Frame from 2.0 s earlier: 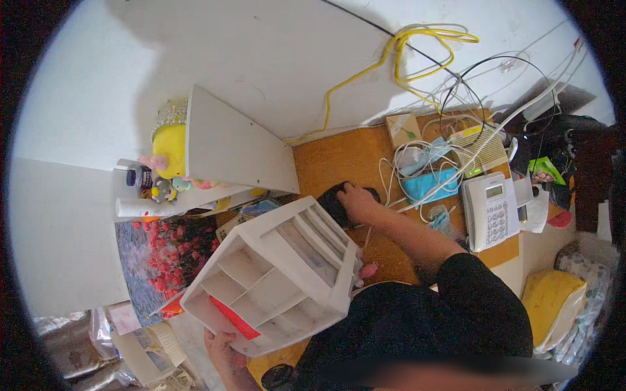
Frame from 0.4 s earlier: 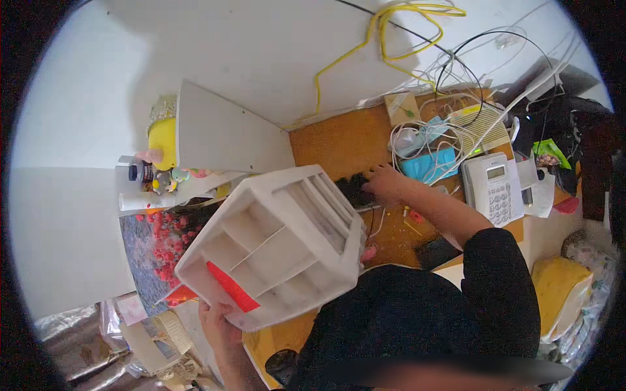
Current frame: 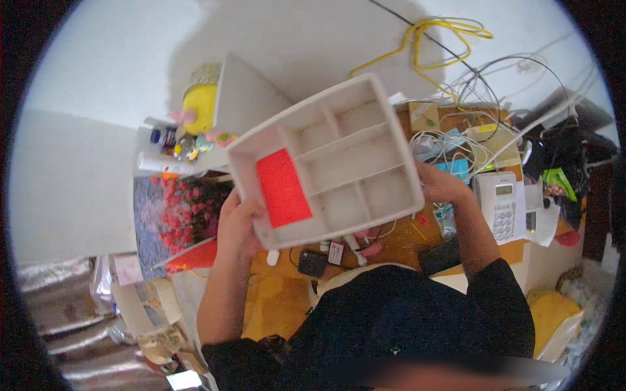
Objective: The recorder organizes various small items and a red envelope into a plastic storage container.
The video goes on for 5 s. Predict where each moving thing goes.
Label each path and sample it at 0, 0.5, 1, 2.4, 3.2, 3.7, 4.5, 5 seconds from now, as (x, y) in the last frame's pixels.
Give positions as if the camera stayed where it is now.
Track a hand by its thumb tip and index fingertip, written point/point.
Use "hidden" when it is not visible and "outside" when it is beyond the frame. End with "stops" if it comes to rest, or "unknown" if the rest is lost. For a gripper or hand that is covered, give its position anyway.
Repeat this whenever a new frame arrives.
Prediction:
white plastic drawer organizer: (328, 164) (347, 114) (346, 109) (340, 117) stops
black and green cleaning cloth: (370, 189) (371, 192) (371, 192) (371, 192) (394, 205) (394, 221) (392, 181) (344, 166)
left hand: (260, 207)/(260, 181) (290, 131)/(296, 121) (293, 112)/(283, 103) (327, 180)/(311, 164) (357, 212)/(353, 192) (367, 198)/(376, 195) (329, 169)/(321, 156) (333, 162)/(327, 148)
right hand: (411, 201)/(394, 156) (430, 140)/(424, 130) (406, 148)/(405, 135) (411, 161)/(412, 146) (403, 188)/(401, 183) (416, 228)/(413, 216) (382, 171)/(377, 162) (334, 153)/(331, 127)

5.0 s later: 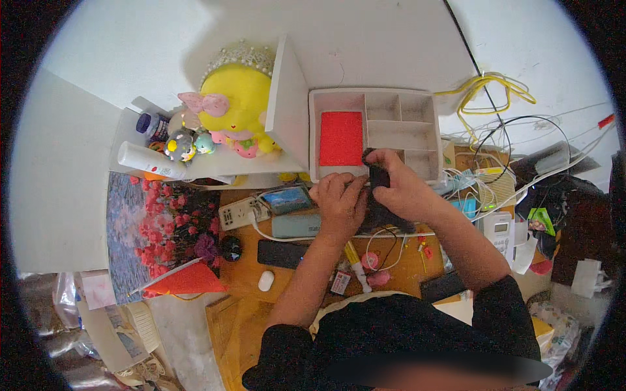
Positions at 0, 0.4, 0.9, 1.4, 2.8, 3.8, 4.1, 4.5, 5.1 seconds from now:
black and green cleaning cloth: (381, 200) (395, 202) (401, 196) (384, 196) (378, 193) (382, 191) stops
right hand: (375, 186)/(373, 156) (393, 192)/(385, 173) (411, 196)/(399, 175) (394, 190)/(380, 169) (396, 198)/(388, 174) (395, 194)/(390, 174) (392, 191)/(389, 174) (398, 198)/(389, 173) (400, 194)/(396, 174)

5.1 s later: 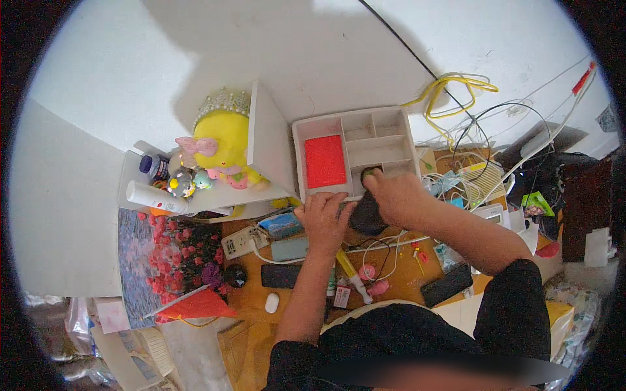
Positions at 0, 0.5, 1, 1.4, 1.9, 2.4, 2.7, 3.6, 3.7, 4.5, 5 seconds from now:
black and green cleaning cloth: (368, 207) (372, 210) (375, 215) (427, 194) (373, 198) (378, 195) (387, 197) (395, 199) (389, 197) (435, 188) (401, 193)
left hand: (351, 207)/(345, 195) (353, 207)/(347, 196) (351, 208)/(346, 196) (353, 211)/(348, 198) (354, 212)/(349, 198) (357, 216)/(352, 200) (359, 218)/(354, 203) (357, 218)/(353, 201) (359, 218)/(356, 202) (365, 214)/(356, 197) (380, 209)/(377, 196)
right hand: (381, 204)/(375, 187) (381, 204)/(374, 185) (388, 204)/(381, 189) (452, 184)/(449, 170) (387, 205)/(370, 189) (385, 200)/(368, 189) (405, 199)/(388, 187) (411, 200)/(395, 188) (406, 202)/(390, 187) (452, 171)/(445, 151) (411, 202)/(400, 178)

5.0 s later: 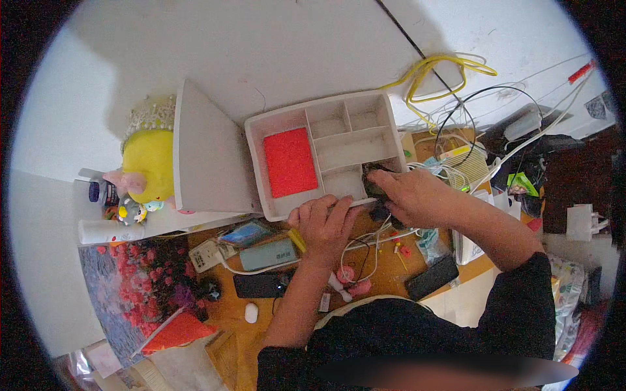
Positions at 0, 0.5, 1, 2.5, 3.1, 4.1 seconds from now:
black and green cleaning cloth: (378, 195) (379, 192) (378, 190) (386, 212) (431, 206) (412, 241)
left hand: (354, 212)/(349, 200) (354, 210)/(348, 200) (355, 210)/(349, 199) (356, 210)/(349, 200) (355, 209)/(347, 200) (387, 239)/(390, 223)
right hand: (390, 205)/(376, 178) (388, 209)/(378, 187) (390, 203)/(374, 182) (395, 207)/(383, 184) (455, 187)/(457, 167) (424, 262)/(417, 243)

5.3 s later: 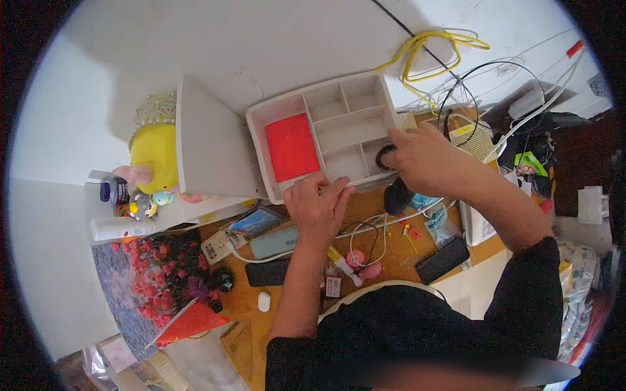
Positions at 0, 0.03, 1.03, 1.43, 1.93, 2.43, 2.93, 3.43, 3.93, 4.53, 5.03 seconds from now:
black and green cleaning cloth: (395, 186) (395, 182) (387, 194) (399, 208) (391, 205) (425, 195) (411, 198) (398, 202) (406, 141) (412, 188) (404, 183)
right hand: (405, 174)/(400, 168) (405, 171)/(400, 167) (376, 181)/(381, 170) (388, 199)/(388, 187) (380, 189)/(373, 182) (423, 179)/(411, 164) (405, 186)/(398, 179) (408, 196)/(396, 181) (428, 150)/(409, 140) (437, 167)/(417, 152) (417, 169)/(413, 153)

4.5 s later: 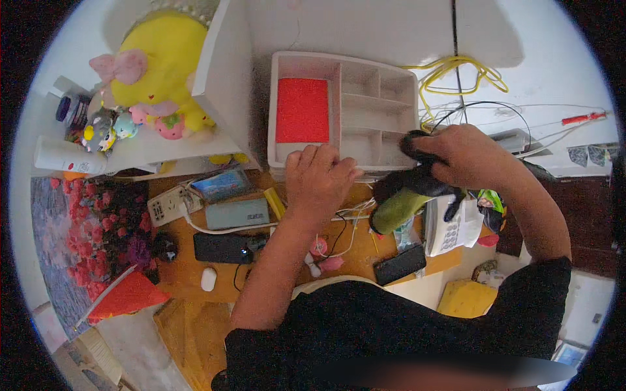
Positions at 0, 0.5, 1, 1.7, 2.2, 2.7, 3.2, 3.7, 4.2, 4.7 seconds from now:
black and green cleaning cloth: (413, 186) (399, 180) (398, 186) (402, 190) (401, 183) (396, 178) (442, 160) (426, 165) (391, 163) (409, 155)
right hand: (443, 172)/(426, 154) (417, 170)/(415, 154) (402, 170)/(408, 156) (415, 183)/(393, 158) (415, 186)/(399, 159) (413, 174)/(415, 164) (457, 150)/(445, 125) (434, 150)/(425, 134) (369, 131)/(359, 123) (414, 132)/(415, 129)

